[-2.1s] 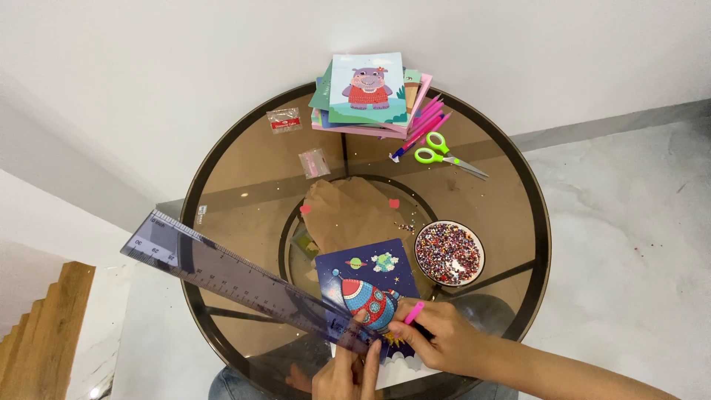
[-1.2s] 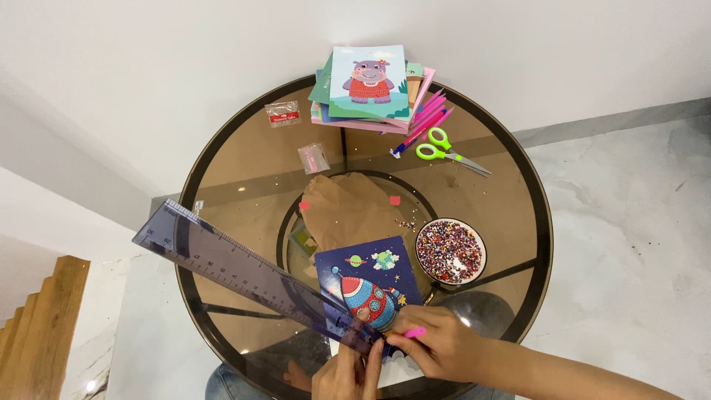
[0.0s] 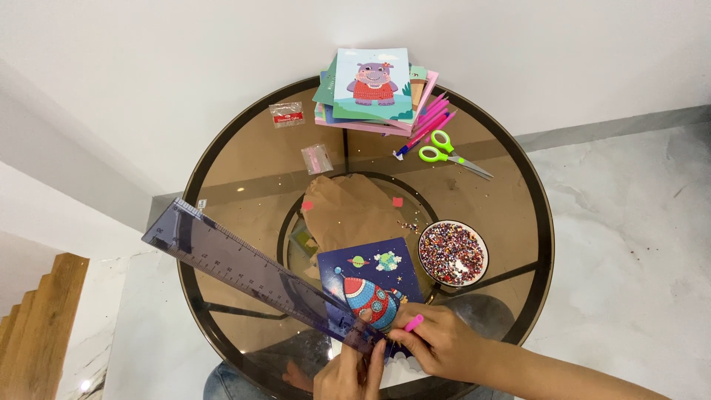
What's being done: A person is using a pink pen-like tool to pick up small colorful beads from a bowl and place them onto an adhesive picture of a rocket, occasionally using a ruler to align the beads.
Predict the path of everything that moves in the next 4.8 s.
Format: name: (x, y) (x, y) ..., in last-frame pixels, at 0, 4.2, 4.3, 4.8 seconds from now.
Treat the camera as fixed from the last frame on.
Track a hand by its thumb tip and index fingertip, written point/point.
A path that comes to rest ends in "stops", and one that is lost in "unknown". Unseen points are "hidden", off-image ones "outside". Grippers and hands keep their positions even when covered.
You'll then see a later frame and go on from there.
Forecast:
translucent purple ruler: (270, 290) (192, 346) (188, 344) (265, 284)
pink bead pickup pen: (410, 326) (522, 240) (520, 242) (429, 310)
left hand: (381, 345)/(365, 313) (336, 347)/(338, 334) (356, 345)/(338, 330) (380, 335)/(363, 305)
right hand: (394, 335)/(398, 334) (503, 238)/(486, 237) (498, 241)/(481, 237) (410, 320)/(410, 326)

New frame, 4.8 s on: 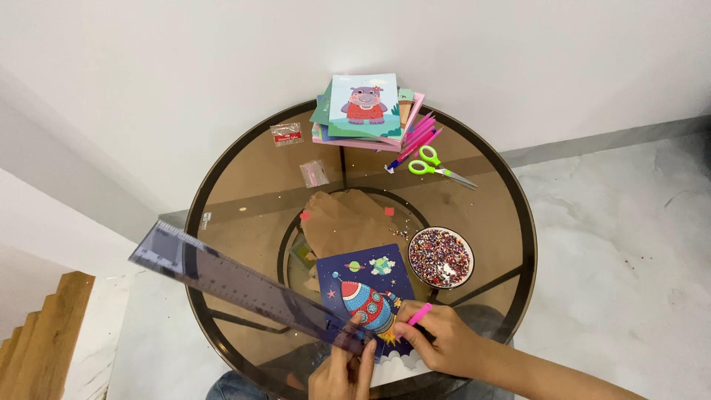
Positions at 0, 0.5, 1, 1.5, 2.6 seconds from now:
translucent purple ruler: (262, 298) (276, 296) stops
pink bead pickup pen: (414, 319) (406, 327) (403, 336) (404, 331) (411, 320)
right hand: (396, 328)/(397, 334) (389, 334)/(395, 337) (386, 340)/(393, 341) (388, 336)/(390, 337) (394, 332)/(395, 339)

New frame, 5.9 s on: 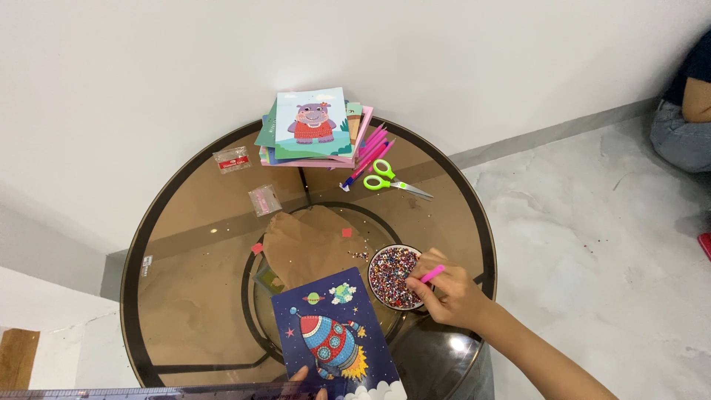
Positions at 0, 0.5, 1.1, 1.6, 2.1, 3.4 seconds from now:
translucent purple ruler: hidden hidden (148, 389) (207, 345) (227, 336) (222, 338)
pink bead pickup pen: (428, 277) (429, 269) (444, 268) (371, 344) (368, 354) (362, 362)
right hand: (408, 282)/(414, 287) (409, 275)/(412, 280) (420, 265)/(411, 260) (348, 355)/(354, 363) (346, 361)/(365, 368) (345, 368)/(366, 371)

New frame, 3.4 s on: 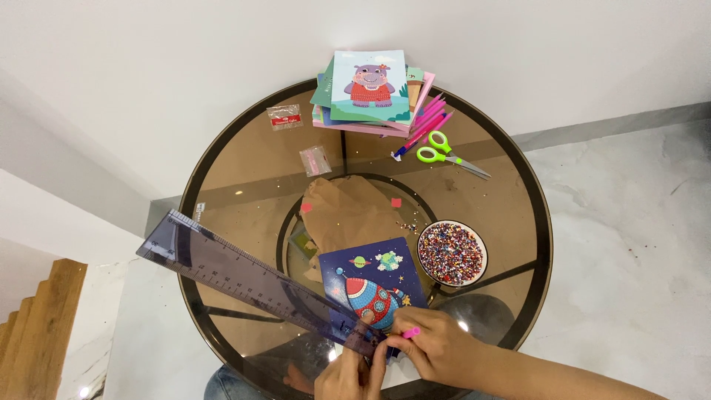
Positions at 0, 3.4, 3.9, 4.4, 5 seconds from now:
translucent purple ruler: (267, 292) hidden hidden (250, 311) (282, 252)
pink bead pickup pen: (408, 334) (490, 228) (493, 228) (509, 238) (420, 303)
right hand: (391, 338)/(410, 343) (469, 232)/(468, 238) (472, 230)/(471, 240) (483, 239)/(468, 243) (399, 310)/(401, 315)

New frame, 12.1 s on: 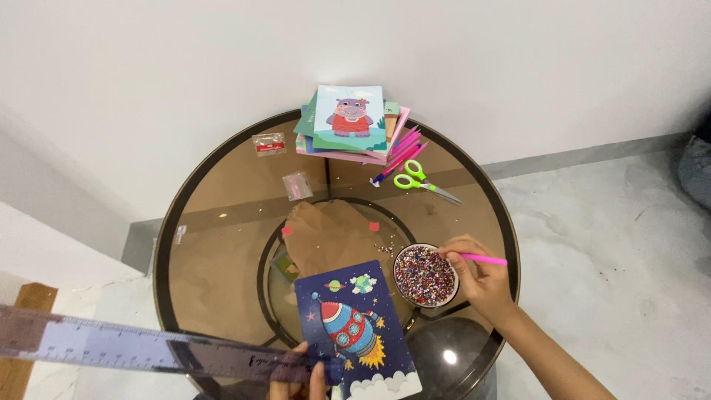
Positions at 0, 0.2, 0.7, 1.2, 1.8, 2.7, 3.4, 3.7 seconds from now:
translucent purple ruler: (169, 352) (161, 332) (193, 303) (200, 306) (207, 315) (249, 313) stops
pink bead pickup pen: (469, 257) (466, 264) (421, 287) (452, 257) (395, 341) (387, 360) (386, 357) (382, 363)
left hand: (322, 365)/(304, 349) (319, 355)/(300, 334) (334, 357)/(317, 330) (334, 359)/(317, 334) (343, 368)/(329, 339) (356, 374)/(343, 345) stops
right hand: (450, 256)/(439, 254) (445, 263)/(428, 265) (409, 286)/(390, 289) (425, 266)/(426, 247) (372, 348)/(369, 355) (363, 363)/(374, 368) (365, 360)/(376, 369) (361, 366)/(377, 372)

